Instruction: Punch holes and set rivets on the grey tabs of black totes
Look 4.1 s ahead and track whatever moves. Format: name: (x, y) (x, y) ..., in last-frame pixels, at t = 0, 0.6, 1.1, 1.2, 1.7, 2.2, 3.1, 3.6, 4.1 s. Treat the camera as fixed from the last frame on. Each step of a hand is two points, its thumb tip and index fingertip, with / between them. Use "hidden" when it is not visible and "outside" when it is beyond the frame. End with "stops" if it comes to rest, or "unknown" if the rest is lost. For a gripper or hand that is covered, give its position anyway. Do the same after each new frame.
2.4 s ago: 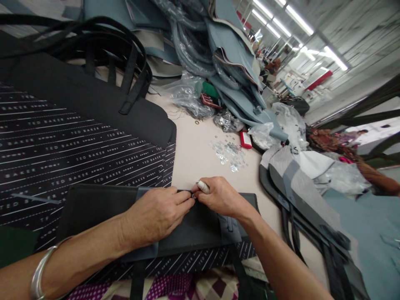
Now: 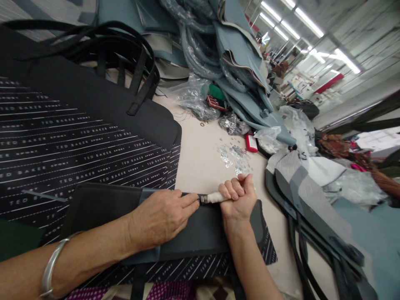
white-handled metal hand tool: (225, 196) (225, 195) (224, 193) (223, 193) (198, 189) (193, 195) (229, 259) (395, 279) (375, 261)
black tote panel with grey tabs: (168, 228) (168, 229) (169, 227) (168, 228) (168, 227) (169, 227) (179, 228) (259, 202) (346, 226)
small silver metal fastener: hidden (197, 200) (198, 200) (198, 201) hidden hidden (195, 199) (298, 186) hidden
left hand: (188, 211)/(197, 206) (187, 211)/(195, 209) (189, 213)/(196, 209) (189, 213)/(195, 209) (184, 210)/(190, 209) (185, 212)/(189, 211) (173, 200)/(197, 194) unknown
right hand: (253, 171)/(242, 179) (240, 172)/(229, 184) (240, 171)/(231, 183) (228, 174)/(220, 188) (177, 175)/(177, 193) (170, 182)/(172, 200) (226, 280)/(230, 228) (395, 271)/(384, 232) (347, 246)/(332, 242)

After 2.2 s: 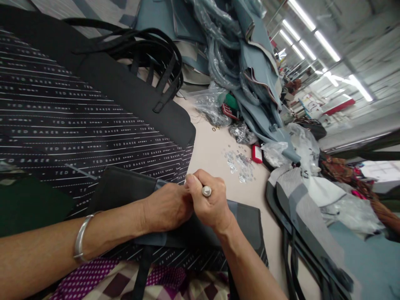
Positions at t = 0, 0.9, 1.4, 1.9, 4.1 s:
white-handled metal hand tool: (206, 192) (225, 258) (376, 295) (362, 283) (281, 228)
black tote panel with grey tabs: (175, 218) (189, 224) (272, 216) (344, 250) outside
black tote panel with grey tabs: (116, 97) (116, 97) (116, 97) (116, 97) (158, 155)
small silver metal fastener: hidden (201, 198) (299, 199) hidden hidden
left hand: (190, 208)/(193, 208) (183, 194)/(204, 192) unknown
right hand: (188, 177)/(186, 193) (220, 276)/(229, 230) (377, 287)/(371, 252) (337, 265)/(323, 259) (262, 212)/(254, 212)

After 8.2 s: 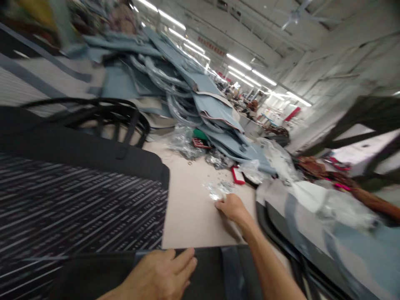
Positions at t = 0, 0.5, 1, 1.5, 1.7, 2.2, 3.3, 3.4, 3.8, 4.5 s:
white-handled metal hand tool: hidden hidden hidden (235, 245) (227, 254) (209, 242) (225, 252) (223, 253) (228, 257) (203, 243)
black tote panel with grey tabs: (169, 273) (167, 275) (166, 276) outside outside outside outside outside outside (171, 298)
small silver metal fastener: hidden hidden hidden (216, 246) (207, 254) (197, 258) (199, 258) (199, 259) (199, 258) (198, 255)

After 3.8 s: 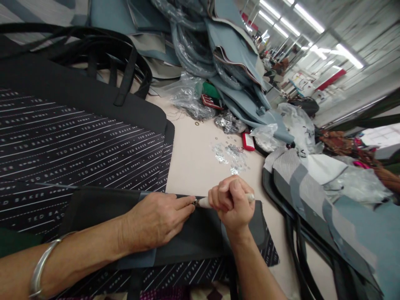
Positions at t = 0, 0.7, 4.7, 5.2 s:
white-handled metal hand tool: (225, 201) (200, 186) hidden hidden
black tote panel with grey tabs: (165, 231) (177, 222) (389, 248) (389, 248)
black tote panel with grey tabs: (76, 107) (76, 107) (58, 109) (49, 100)
left hand: (184, 216)/(194, 211) (182, 215)/(187, 213) (83, 98)/(92, 81) (85, 82)/(74, 65)
right hand: (234, 181)/(223, 194) (177, 167)/(173, 185) unknown

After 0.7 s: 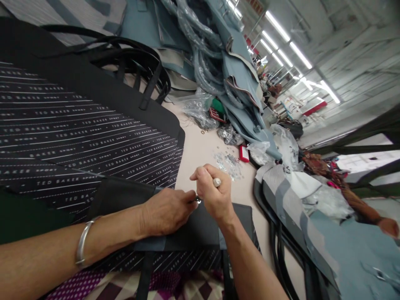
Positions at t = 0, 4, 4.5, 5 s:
white-handled metal hand tool: (213, 185) hidden hidden (266, 254)
black tote panel with grey tabs: (175, 221) (338, 243) stops
black tote panel with grey tabs: (97, 102) (86, 105) (83, 97) (166, 164)
left hand: (186, 212)/(190, 210) (116, 100)/(124, 87) (123, 90)/(115, 74) (201, 160)/(187, 164)

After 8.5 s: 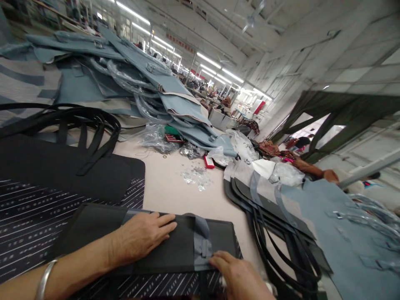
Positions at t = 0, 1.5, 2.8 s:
white-handled metal hand tool: (224, 282) (189, 195) (199, 209)
black tote panel with grey tabs: (153, 246) (146, 239) (145, 245)
small silver metal fastener: hidden (181, 200) (173, 218)
right hand: (226, 282)/(206, 262) (181, 198)/(178, 203) (211, 184)/(210, 188)

